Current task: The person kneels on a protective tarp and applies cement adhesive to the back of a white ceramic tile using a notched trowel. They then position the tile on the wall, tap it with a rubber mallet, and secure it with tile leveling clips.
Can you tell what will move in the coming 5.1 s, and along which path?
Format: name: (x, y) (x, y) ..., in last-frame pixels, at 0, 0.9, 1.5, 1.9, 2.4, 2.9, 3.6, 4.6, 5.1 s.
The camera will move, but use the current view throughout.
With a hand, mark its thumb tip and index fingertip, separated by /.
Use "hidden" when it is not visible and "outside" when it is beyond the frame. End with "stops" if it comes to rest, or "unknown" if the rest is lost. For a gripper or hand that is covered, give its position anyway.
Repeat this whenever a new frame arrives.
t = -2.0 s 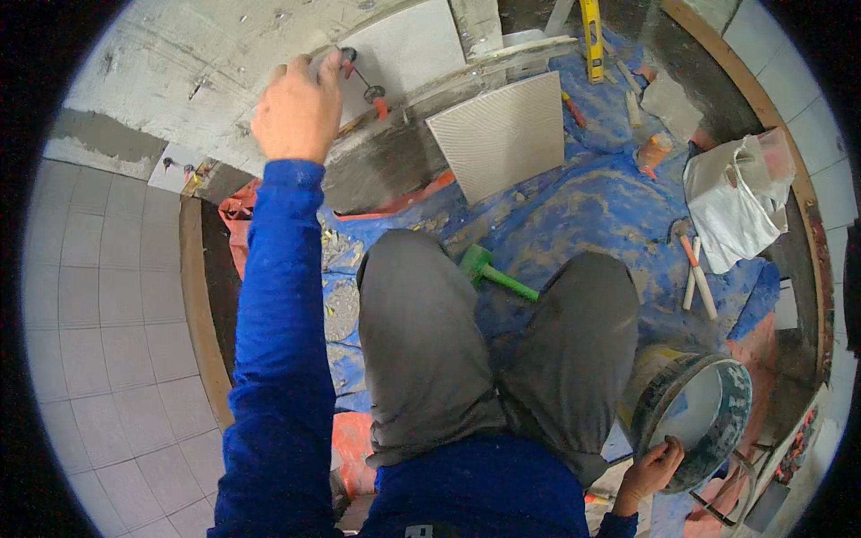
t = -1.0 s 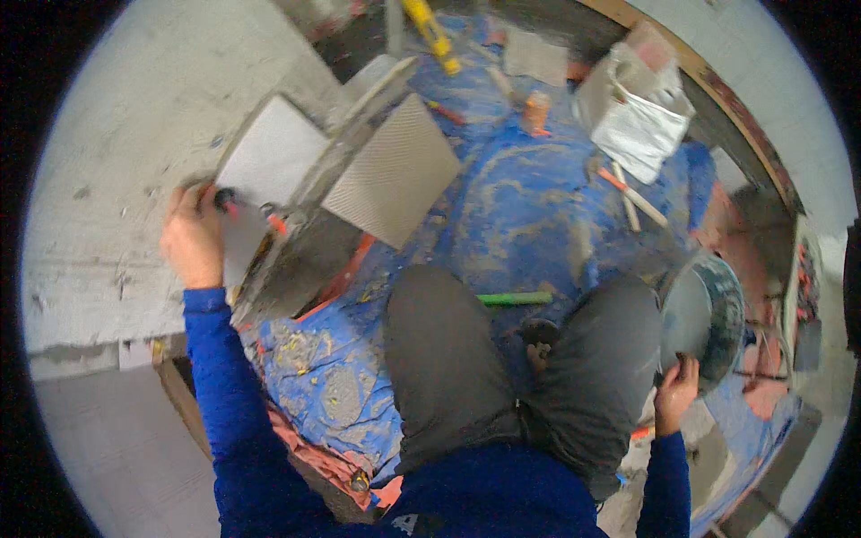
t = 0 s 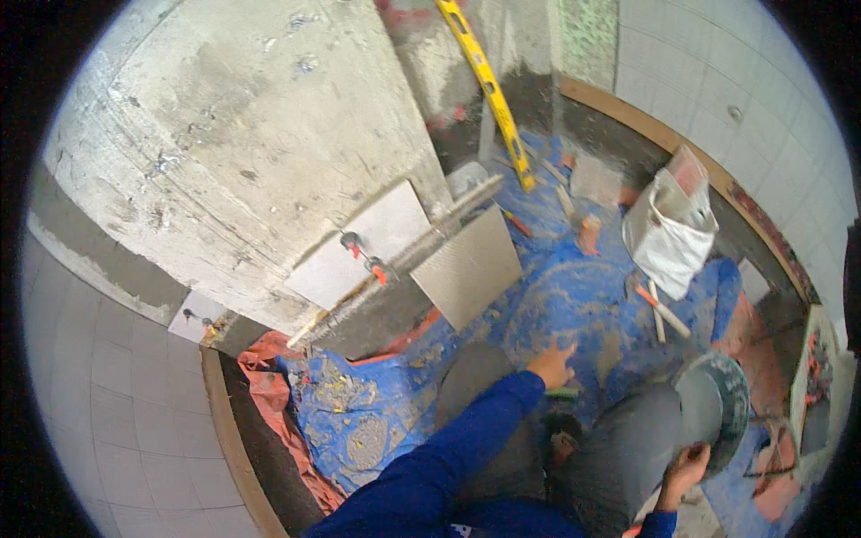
white square ceramic tile: hidden outside outside outside outside (721, 446) (578, 334) (533, 322) (289, 183)
left hand: (569, 371)/(573, 345) (584, 322)/(580, 320) (581, 313)/(574, 312) (573, 332)/(567, 330) (586, 315)/(585, 315) (646, 380)/(652, 362) (522, 327)/(546, 310) (453, 308)/(490, 289) (183, 209)/(227, 179)
right hand: (688, 451)/(705, 438) outside outside outside outside (735, 434)/(708, 371) (616, 378)/(635, 353) (575, 389)/(574, 369) (620, 385)/(620, 373)

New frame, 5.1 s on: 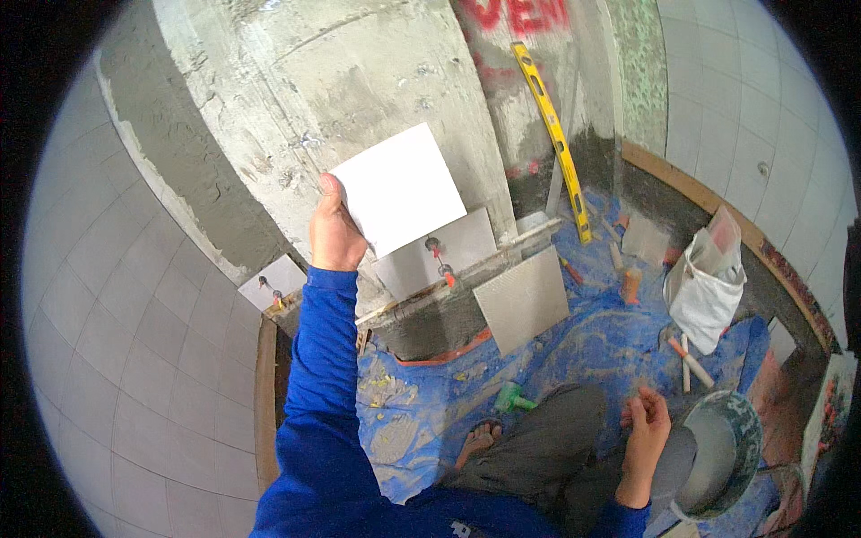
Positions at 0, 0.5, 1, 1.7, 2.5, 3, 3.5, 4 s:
white square ceramic tile: (397, 190) (440, 193) (629, 309) (701, 430) (720, 506) (712, 506) stops
left hand: (323, 176)/(359, 169) (358, 169)/(402, 163) (568, 252)/(610, 261) (685, 367)/(708, 384) (682, 477)/(706, 468) (674, 490)/(699, 480) (674, 485)/(697, 479) (682, 478)/(702, 478)
right hand: (638, 399)/(640, 391) (675, 408)/(675, 424) (671, 431)/(678, 442) (668, 438)/(703, 417) outside/(757, 507) outside/(745, 511) outside/(742, 513) outside/(734, 526)

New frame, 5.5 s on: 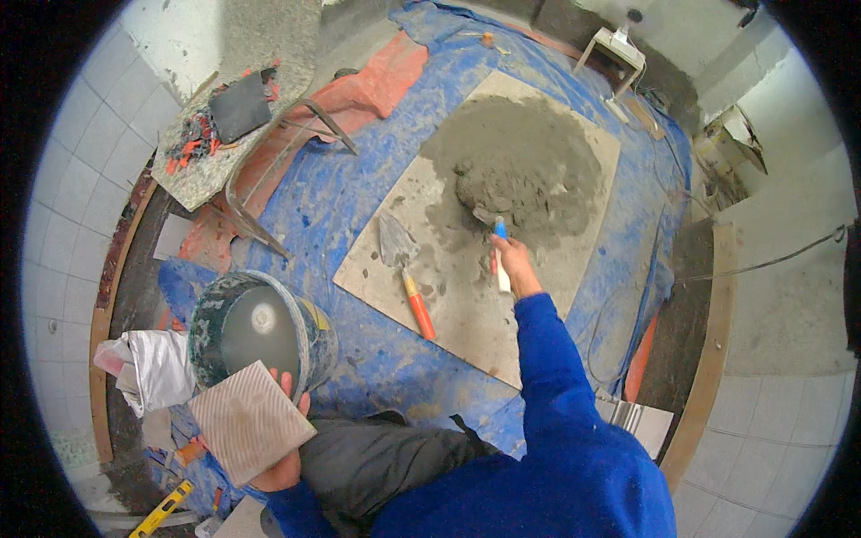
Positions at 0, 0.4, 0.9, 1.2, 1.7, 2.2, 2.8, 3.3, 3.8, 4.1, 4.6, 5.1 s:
white square ceramic tile: (252, 422) (252, 425) (248, 430) (259, 417) (261, 404) (272, 397) (247, 406) (259, 412) (262, 408) (248, 426) outside outside
trowel with blue and white handle: (499, 222) (509, 235) (534, 255) (503, 236) (508, 201) (360, 357) (501, 273) (519, 234) (525, 229) (363, 337) (229, 490) outside
left hand: (208, 432)/(247, 372) (214, 437)/(248, 376) (207, 442)/(239, 379) (207, 447)/(231, 374) (209, 426)/(228, 365) (222, 408)/(232, 365) (207, 434)/(210, 381) (210, 444)/(219, 388) (218, 435)/(220, 391) (206, 445)/(200, 400) outside outside
right hand: (494, 238)/(492, 244) (510, 266)/(520, 241) (524, 269)/(529, 265) (498, 246)/(500, 249) (500, 244)/(507, 220) (392, 374)/(364, 359) (505, 317)/(512, 291) (516, 245)/(516, 245) (504, 287)/(514, 258) (399, 358)/(374, 348) (272, 488)/(229, 483) outside

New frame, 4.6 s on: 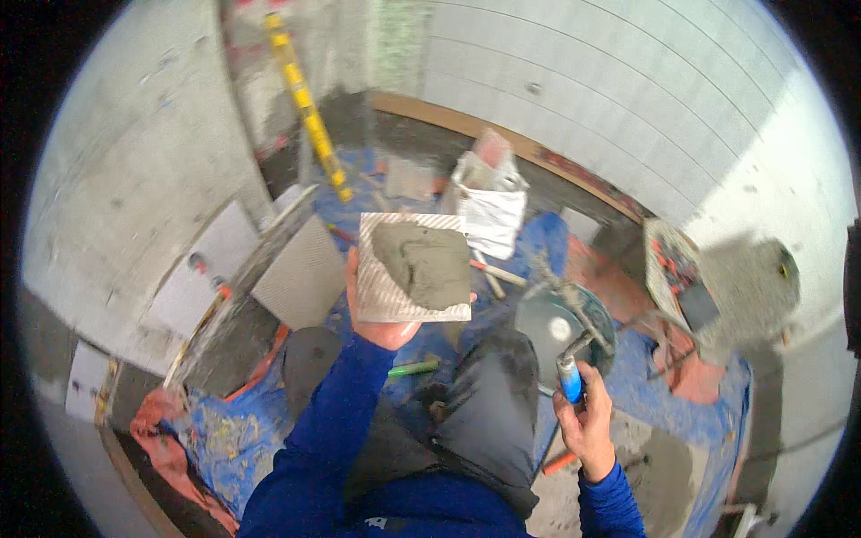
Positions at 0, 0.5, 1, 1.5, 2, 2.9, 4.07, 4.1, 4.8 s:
white square ceramic tile: (414, 266) (330, 292) (363, 288) (380, 290) (403, 301) stops
trowel with blue and white handle: (566, 359) (387, 323) (442, 342) (466, 320) (453, 290) (487, 289) (464, 338) (466, 338) (463, 323)
left hand: (353, 254)/(408, 225) (302, 301)/(312, 276) (315, 289)/(347, 258) (333, 287)/(366, 260) (349, 289)/(391, 267) (346, 291)/(400, 271) (351, 299)/(391, 276) (351, 299)/(391, 276) (353, 291)/(392, 269)
right hand: (560, 397)/(574, 362) (394, 339)/(394, 331) (453, 339)/(445, 352) (476, 350)/(469, 322) (470, 308)/(463, 285) (496, 306)/(496, 289) (467, 337)/(478, 360) (471, 337)/(482, 359) (469, 319)/(478, 343)

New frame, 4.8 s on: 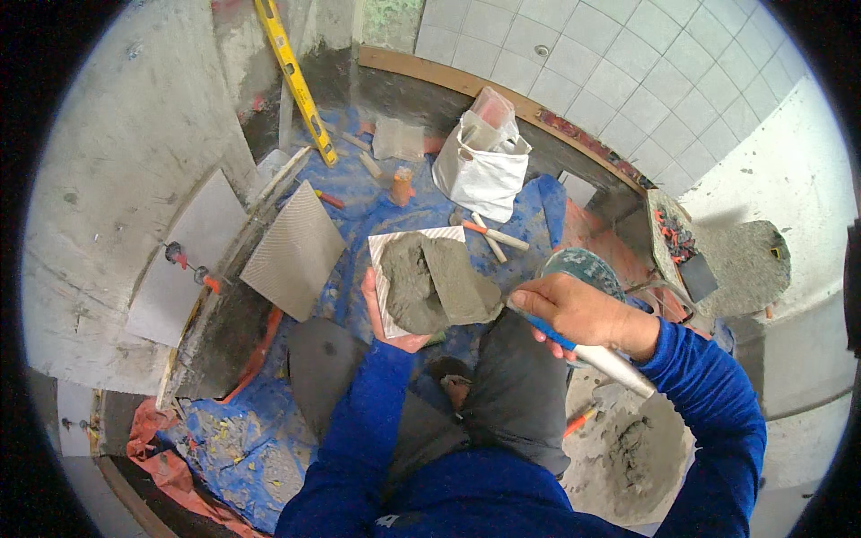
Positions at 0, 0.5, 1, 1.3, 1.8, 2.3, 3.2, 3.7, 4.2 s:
white square ceramic tile: (422, 281) (403, 274) (400, 268) (392, 275) (415, 280) (390, 273) (409, 276) (444, 270) (585, 328)
trowel with blue and white handle: (509, 301) (514, 311) (539, 289) (501, 313) (495, 270) (526, 282) (634, 325) (635, 483) (651, 410)
left hand: (364, 268)/(408, 239) (351, 270)/(389, 242) (336, 272)/(374, 238) (332, 268)/(371, 238) (355, 266)/(405, 240) (331, 273)/(372, 235) (363, 263)/(398, 241) (450, 246)/(491, 244) (562, 288)/(596, 297)
right hand: (518, 298)/(523, 322) (527, 320)/(528, 314) (553, 335)/(555, 305) (527, 347)/(521, 319) (513, 304)/(511, 277) (532, 299)/(537, 286) (648, 345)/(628, 329) (627, 485)/(642, 485) (646, 428)/(658, 408)

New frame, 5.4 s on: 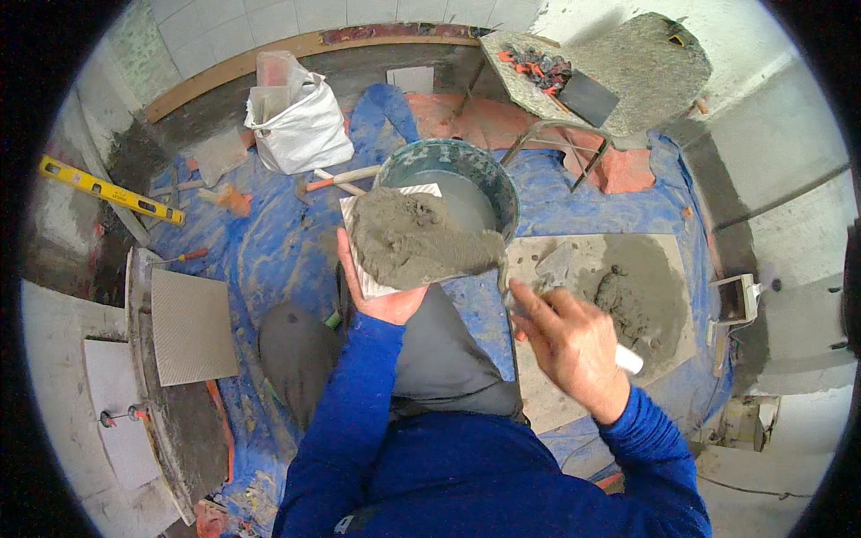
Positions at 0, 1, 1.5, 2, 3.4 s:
white square ceramic tile: (398, 241) (414, 268) (426, 278) (416, 261) (405, 252)
trowel with blue and white handle: (506, 285) (544, 213) (564, 163) (566, 214) (577, 242)
left hand: (337, 233)/(387, 197) (349, 230)/(413, 206) (363, 234)/(426, 223) (350, 237)/(418, 209) (337, 242)/(397, 205)
right hand: (524, 326)/(517, 288) (568, 223)/(555, 211) (588, 175)/(574, 159) (592, 212)/(587, 203) (597, 242)/(591, 236)

